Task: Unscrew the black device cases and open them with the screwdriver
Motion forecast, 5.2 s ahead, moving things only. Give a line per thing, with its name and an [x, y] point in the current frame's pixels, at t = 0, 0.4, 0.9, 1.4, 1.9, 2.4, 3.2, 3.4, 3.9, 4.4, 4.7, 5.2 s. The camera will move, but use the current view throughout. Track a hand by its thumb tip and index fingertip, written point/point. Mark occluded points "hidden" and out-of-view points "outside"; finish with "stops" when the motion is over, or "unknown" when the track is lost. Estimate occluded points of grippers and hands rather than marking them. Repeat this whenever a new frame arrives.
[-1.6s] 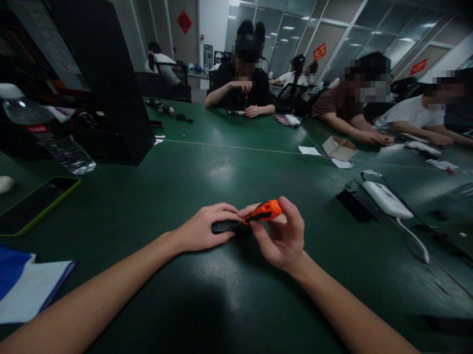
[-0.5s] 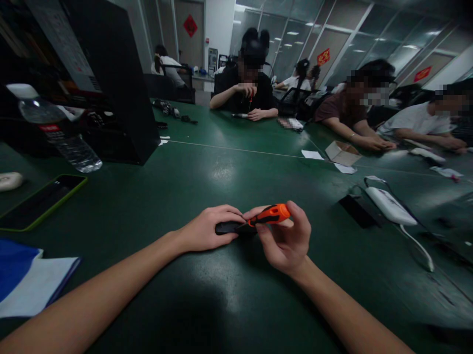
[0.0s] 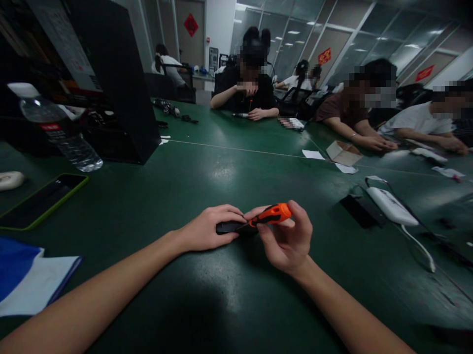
orange and black screwdriver: [268, 215] [266, 205] [263, 206] [265, 208] [263, 209] [316, 202] [278, 204] [271, 206] [271, 205] [270, 207] [267, 207] [267, 216]
left hand: [237, 236]/[249, 223] [239, 235]/[250, 228] [239, 226]/[246, 229] [240, 227]/[241, 229] [240, 228]/[242, 226] [244, 233]/[243, 217] [243, 231]/[243, 218] [243, 233]/[243, 218] [243, 232]/[243, 215] [243, 230]/[244, 214] [244, 234]/[246, 216] [231, 231]/[232, 214]
right hand: [259, 229]/[290, 205] [250, 223]/[285, 189] [245, 229]/[269, 186] [253, 225]/[287, 189] [252, 227]/[280, 191] [302, 201]/[338, 181] [278, 197]/[290, 186] [270, 200]/[277, 190] [271, 199]/[278, 193] [269, 202]/[279, 199] [267, 202]/[275, 199] [261, 218]/[267, 214]

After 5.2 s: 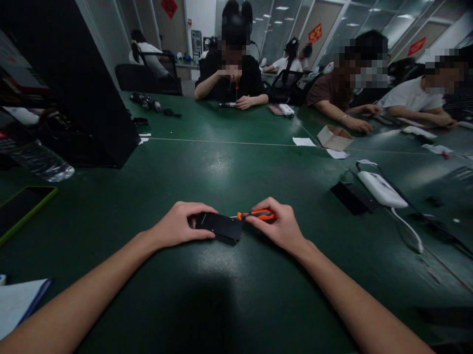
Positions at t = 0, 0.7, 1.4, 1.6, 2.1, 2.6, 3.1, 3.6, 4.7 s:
orange and black screwdriver: [253, 215] [243, 218] [245, 208] [226, 213] stops
flat black case cover: [220, 225] [221, 225] [220, 224] [220, 224] [219, 223] [218, 223] [219, 223] [220, 218] [222, 212]
left hand: [215, 236]/[217, 216] [216, 235]/[219, 215] [216, 235]/[218, 217] [216, 234]/[218, 216] [217, 234]/[219, 216] [217, 235]/[221, 217] [218, 236]/[222, 217] [215, 220]/[220, 213] [209, 207]/[214, 212]
right hand: [246, 219]/[253, 214] [242, 219]/[234, 219] [249, 211]/[248, 209] [241, 227]/[237, 213] [232, 240]/[229, 225] [232, 238]/[228, 226] [232, 238]/[229, 226] [235, 229]/[231, 221] [237, 215]/[234, 219]

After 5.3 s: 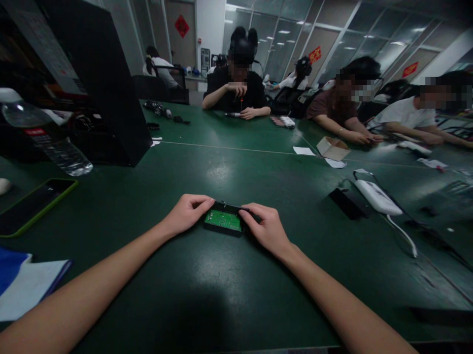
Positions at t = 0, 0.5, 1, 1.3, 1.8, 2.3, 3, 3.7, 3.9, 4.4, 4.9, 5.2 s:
black device case with green circuit board: [224, 222] [224, 222] [222, 222] [256, 222] [391, 248] [385, 247] stops
flat black case cover: [227, 208] [227, 206] [216, 187] [217, 187] [227, 205] [228, 226] [385, 242] [385, 243] [388, 241] [378, 232] [380, 232] [383, 238]
left hand: [215, 201]/[216, 212] [216, 201]/[212, 214] [208, 188]/[209, 196] [209, 189]/[211, 190] [220, 202]/[222, 199] [227, 227]/[237, 225] [229, 228]/[236, 222] [229, 226]/[235, 223] [229, 224]/[235, 223] [222, 206]/[226, 202] [207, 193]/[210, 192] [206, 192]/[209, 192]
right hand: [240, 212]/[236, 214] [239, 210]/[237, 216] [223, 237]/[222, 214] [268, 235]/[262, 214] [384, 247]/[392, 243] [261, 232]/[251, 217] [395, 242]/[395, 236] [389, 244]/[385, 239] [389, 229]/[384, 231] [376, 219]/[376, 223] [366, 217]/[371, 226] [347, 204]/[357, 204]

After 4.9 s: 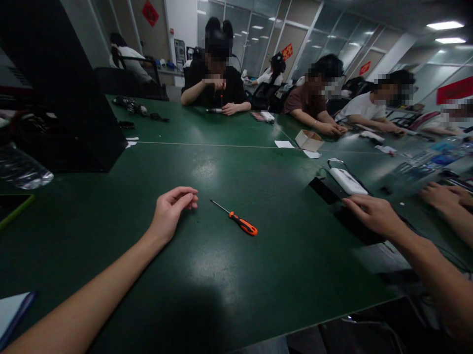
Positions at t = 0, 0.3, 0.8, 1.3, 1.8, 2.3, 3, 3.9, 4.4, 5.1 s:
orange and black screwdriver: [238, 220] [238, 220] [238, 220] [238, 220] [235, 222] [237, 217] [264, 190] [263, 201] [260, 199] [248, 186]
black device case: [326, 189] [325, 189] [270, 207] [216, 228] stops
left hand: [194, 196]/[197, 194] [193, 195]/[196, 194] [199, 196]/[204, 198] [205, 207]/[212, 206] [220, 242]/[227, 221] [220, 236]/[225, 219] stops
right hand: [341, 202]/[345, 209] [324, 192]/[332, 191] [274, 213]/[279, 209] [225, 227]/[228, 219] [240, 227]/[233, 220] [242, 222]/[235, 216] [266, 190]/[275, 173] [265, 205]/[276, 181] [264, 203]/[273, 175] [240, 199]/[253, 160]

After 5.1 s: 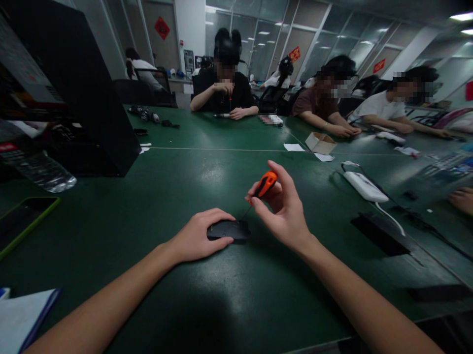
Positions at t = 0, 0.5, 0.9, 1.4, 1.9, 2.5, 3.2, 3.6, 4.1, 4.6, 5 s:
orange and black screwdriver: [260, 191] [263, 195] [267, 199] [266, 197] [266, 197] [266, 197] [268, 206] [259, 212] [258, 210] [252, 208] [252, 209]
left hand: [232, 240]/[237, 223] [232, 240]/[237, 223] [231, 240]/[236, 223] [232, 241]/[237, 224] [231, 241]/[236, 223] [231, 242]/[237, 223] [231, 243]/[237, 223] [232, 243]/[237, 224] [232, 244]/[238, 224] [232, 245]/[240, 227] [231, 235]/[239, 237]
right hand: [252, 203]/[265, 164] [253, 207]/[270, 172] [255, 208]/[283, 172] [256, 208]/[276, 173] [255, 208]/[274, 174] [252, 207]/[274, 171] [256, 214]/[284, 178] [249, 219]/[274, 188] [248, 219]/[272, 188] [247, 221]/[261, 184] [242, 224]/[262, 183]

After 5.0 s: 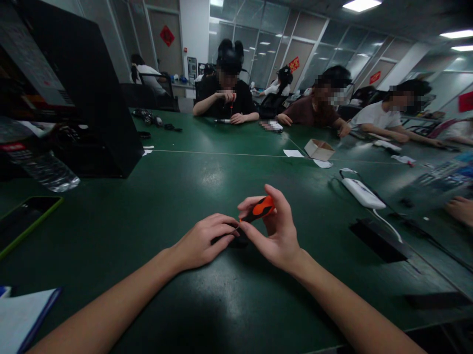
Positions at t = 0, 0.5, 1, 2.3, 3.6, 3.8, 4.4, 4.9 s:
orange and black screwdriver: [255, 212] [243, 212] [236, 225] [286, 233] [284, 227] [277, 230] [258, 215] [261, 218]
left hand: [232, 237]/[240, 240] [233, 238]/[240, 240] [233, 238]/[235, 242] [239, 244]/[239, 227] [242, 243]/[239, 228] [242, 244]/[239, 227] [242, 243]/[240, 227] [227, 244]/[226, 225]
right hand: [244, 227]/[265, 187] [236, 221]/[234, 215] [239, 229]/[225, 231] [295, 238]/[281, 231] [279, 234]/[276, 235] [278, 238]/[277, 229] [252, 221]/[259, 209] [257, 225]/[268, 216]

